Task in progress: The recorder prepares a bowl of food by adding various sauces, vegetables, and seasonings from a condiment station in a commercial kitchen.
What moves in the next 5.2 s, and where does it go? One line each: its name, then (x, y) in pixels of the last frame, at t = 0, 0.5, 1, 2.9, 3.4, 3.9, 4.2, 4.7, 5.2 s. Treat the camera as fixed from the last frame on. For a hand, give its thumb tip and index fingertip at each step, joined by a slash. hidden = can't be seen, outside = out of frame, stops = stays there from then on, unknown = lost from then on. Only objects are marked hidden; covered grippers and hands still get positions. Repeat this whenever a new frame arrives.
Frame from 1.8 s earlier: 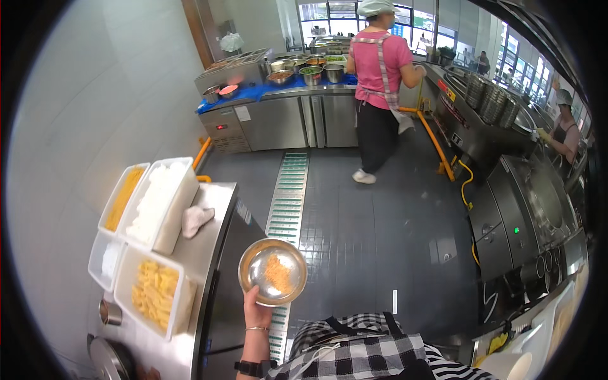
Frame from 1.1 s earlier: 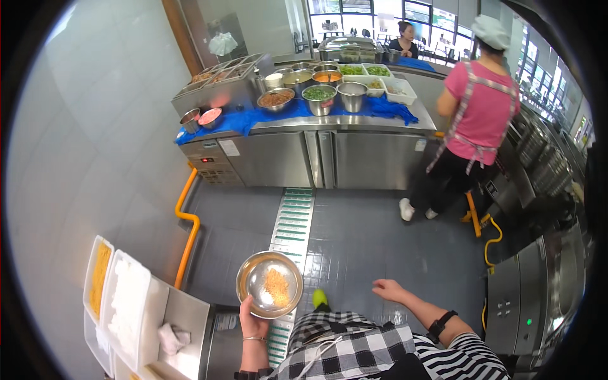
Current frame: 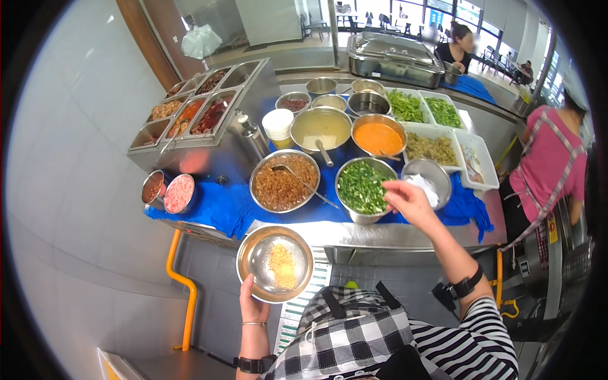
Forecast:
stainless steel serving bowl: (275, 264) (264, 187) (277, 140) (275, 143) (279, 153) (278, 155) (284, 150) (287, 136) (289, 123)
small long-handled metal spoon: hidden (336, 107) (336, 108) (338, 93) hidden hidden hidden hidden hidden
handful of dark red meat pieces: hidden hidden hidden hidden hidden hidden hidden (299, 113) (285, 100)
left hand: (249, 277)/(255, 266) (237, 196)/(245, 190) (252, 146)/(259, 142) (255, 146)/(260, 146) (256, 158)/(261, 158) (256, 161)/(259, 161) (264, 156)/(263, 156) (269, 141)/(266, 140) (275, 127)/(274, 132)
right hand: (388, 197)/(382, 187) (369, 110)/(367, 108) (359, 122)/(357, 122) (344, 122)/(339, 120) (304, 108)/(297, 106) (294, 124)/(286, 117) (296, 121)/(292, 119) (297, 117)/(295, 115) (287, 105)/(283, 106)

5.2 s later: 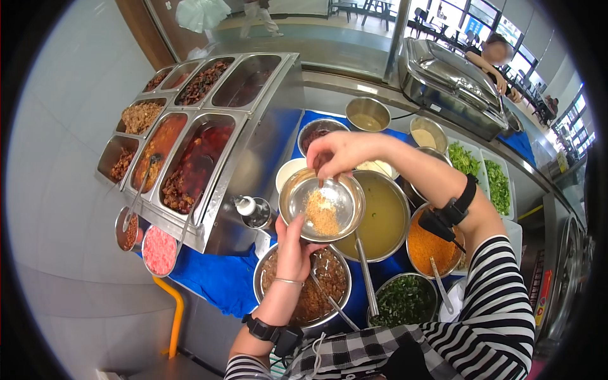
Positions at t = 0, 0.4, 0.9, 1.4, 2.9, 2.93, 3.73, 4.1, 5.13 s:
stainless steel serving bowl: (322, 203) (328, 207) (327, 212) (330, 210) (327, 193) (327, 193) (332, 186) (341, 179) (327, 161)
small long-handled metal spoon: hidden hidden hidden (376, 164) (370, 125) (370, 125) (376, 126) (384, 135) (379, 126)
handful of dark red meat pieces: (322, 161) (327, 201) (327, 210) (330, 209) (327, 190) (328, 190) (333, 185) (342, 179) (328, 165)
left hand: (300, 216)/(294, 206) (304, 218)/(300, 205) (300, 224)/(297, 209) (302, 222)/(302, 209) (298, 202)/(303, 194) (297, 201)/(302, 193) (305, 196)/(308, 188) (316, 186)/(323, 180) (309, 168)/(301, 164)
right hand: (324, 176)/(316, 168) (332, 188)/(317, 186) (321, 146)/(318, 144) (389, 173)/(387, 168) (377, 133)/(376, 136) (378, 132)/(376, 136) (392, 134)/(389, 139) (397, 142)/(394, 144) (414, 149)/(404, 148)

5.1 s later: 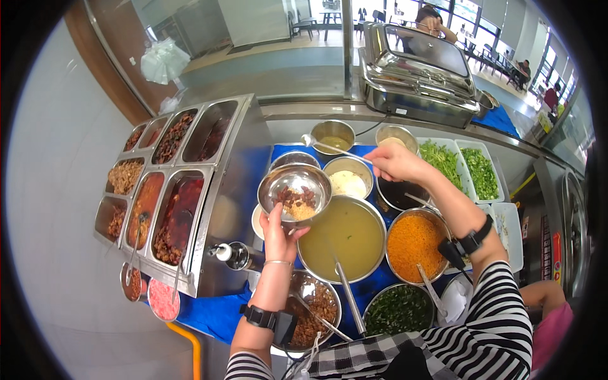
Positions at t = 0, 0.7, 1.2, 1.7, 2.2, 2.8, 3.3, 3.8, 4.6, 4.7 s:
stainless steel serving bowl: (295, 195) (287, 256) (301, 281) (352, 342) (393, 348) (396, 347) (369, 337) (333, 315) (351, 278) (351, 277)
small long-handled metal spoon: (337, 150) (361, 176) (371, 200) stops
metal chili sauce ladle: (430, 288) (430, 288) (430, 288) (432, 267) (429, 265) (449, 281) (449, 273) (430, 278) (440, 279) (440, 280)
handful of dark red meat pieces: (296, 198) (294, 252) (311, 276) (362, 331) (399, 342) (400, 344) (376, 333) (340, 311) (354, 278) (354, 277)
left hand: (278, 205)/(272, 202) (260, 276)/(268, 262) (267, 304)/(275, 283) (313, 356)/(326, 337) (366, 349)/(371, 326) (369, 348)/(376, 327) (334, 346)/(345, 329) (299, 329)/(305, 310) (321, 293)/(329, 275) (322, 292)/(330, 273)
right hand: (377, 164)/(368, 164) (373, 192)/(368, 185) (449, 245)/(449, 237) (438, 279)/(435, 273) (428, 279)/(426, 274) (442, 307)/(443, 301) (445, 283)/(444, 279) (439, 280)/(431, 277) (453, 278)/(444, 277) (459, 275)/(449, 274)

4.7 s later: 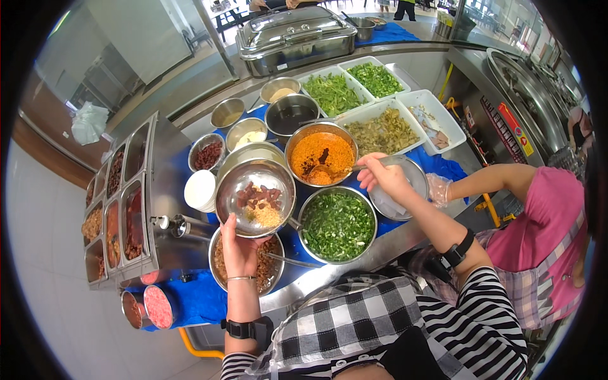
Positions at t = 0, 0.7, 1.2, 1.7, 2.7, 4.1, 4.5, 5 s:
stainless steel serving bowl: (256, 198) (270, 175) (291, 163) (288, 167) (266, 207) (266, 202) (249, 204) (249, 204)
metal chili sauce ladle: (347, 170) (362, 141) (321, 163) (334, 141) (340, 154) (342, 169) (334, 185) (335, 178)
handful of dark red meat pieces: (258, 197) (270, 177) (293, 165) (289, 170) (271, 205) (270, 200) (255, 201) (255, 201)
left hand: (232, 215)/(241, 204) (254, 184)/(248, 181) (273, 175)/(272, 167) (271, 181)/(269, 172) (238, 227)/(249, 213) (240, 221)/(252, 208) (224, 224)/(235, 211) (224, 225)/(235, 212)
right hand: (366, 159)/(358, 164) (391, 128)/(380, 133) (352, 186)/(344, 184) (395, 137)/(379, 139) (336, 170)/(345, 170) (356, 165)/(350, 168) (345, 194)/(340, 190) (348, 183)/(342, 181)

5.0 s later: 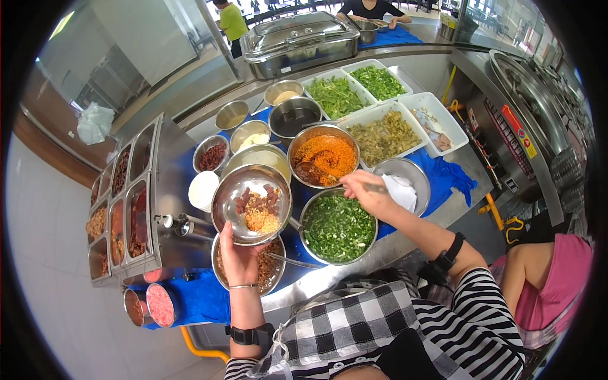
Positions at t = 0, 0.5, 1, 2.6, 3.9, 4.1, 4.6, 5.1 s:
stainless steel serving bowl: (252, 204) (267, 187) (284, 177) (268, 246) (329, 255) (330, 256) (308, 278) (219, 312)
metal chili sauce ladle: (336, 180) (357, 147) (309, 203) (359, 166) (366, 165) stops
handful of dark red meat pieces: (257, 201) (269, 188) (285, 178) (268, 239) hidden hidden hidden hidden
handful of chopped green onions: hidden hidden hidden hidden (325, 253) (326, 254) (306, 276) (216, 308)
left hand: (227, 224)/(238, 212) (247, 201)/(253, 193) (260, 191)/(265, 185) (244, 267)/(245, 254) (311, 275)/(298, 262) (313, 275)/(299, 263) (291, 298)/(281, 281) (207, 328)/(201, 314)
right hand: (349, 185)/(343, 183) (387, 137)/(376, 139) (350, 238)/(341, 229) (363, 168)/(360, 163) (336, 218)/(332, 218) (331, 232)/(324, 229) (346, 211)/(347, 206) (215, 247)/(202, 211)

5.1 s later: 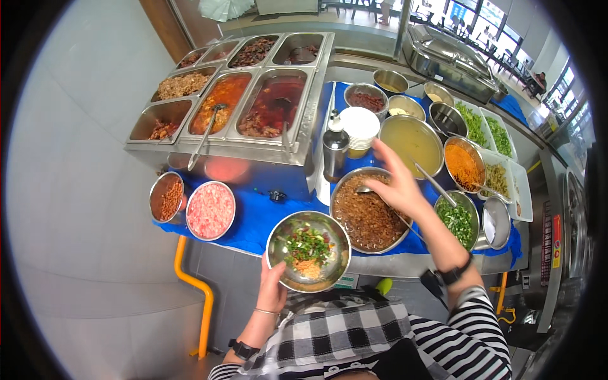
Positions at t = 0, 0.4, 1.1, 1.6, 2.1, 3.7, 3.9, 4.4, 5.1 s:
stainless steel serving bowl: (308, 252) (277, 244) (272, 225) (287, 225) (296, 223) (291, 218) (278, 214) (266, 211) (294, 217)
steel oil bottle with white spout: (334, 152) (334, 150) (384, 154) (399, 164) (406, 166) (407, 186) (395, 183) (342, 148) (404, 170)
handful of chopped green onions: (307, 245) (277, 237) (270, 220) (284, 221) (295, 221) (291, 215) (279, 210) (268, 205) (294, 217)
left hand: (283, 265)/(277, 245) (250, 257)/(250, 239) (236, 228)/(245, 212) (253, 225)/(263, 213) (262, 221)/(274, 213) (255, 217)/(268, 209) (236, 213)/(251, 200) (223, 216)/(240, 202) (259, 219)/(269, 208)
right hand: (369, 181)/(379, 140) (325, 138)/(329, 129) (339, 187)/(329, 179) (345, 204)/(335, 187) (349, 203)/(342, 186) (347, 201)/(341, 189) (339, 193)/(336, 184) (325, 136)/(330, 127) (340, 204)/(339, 188)

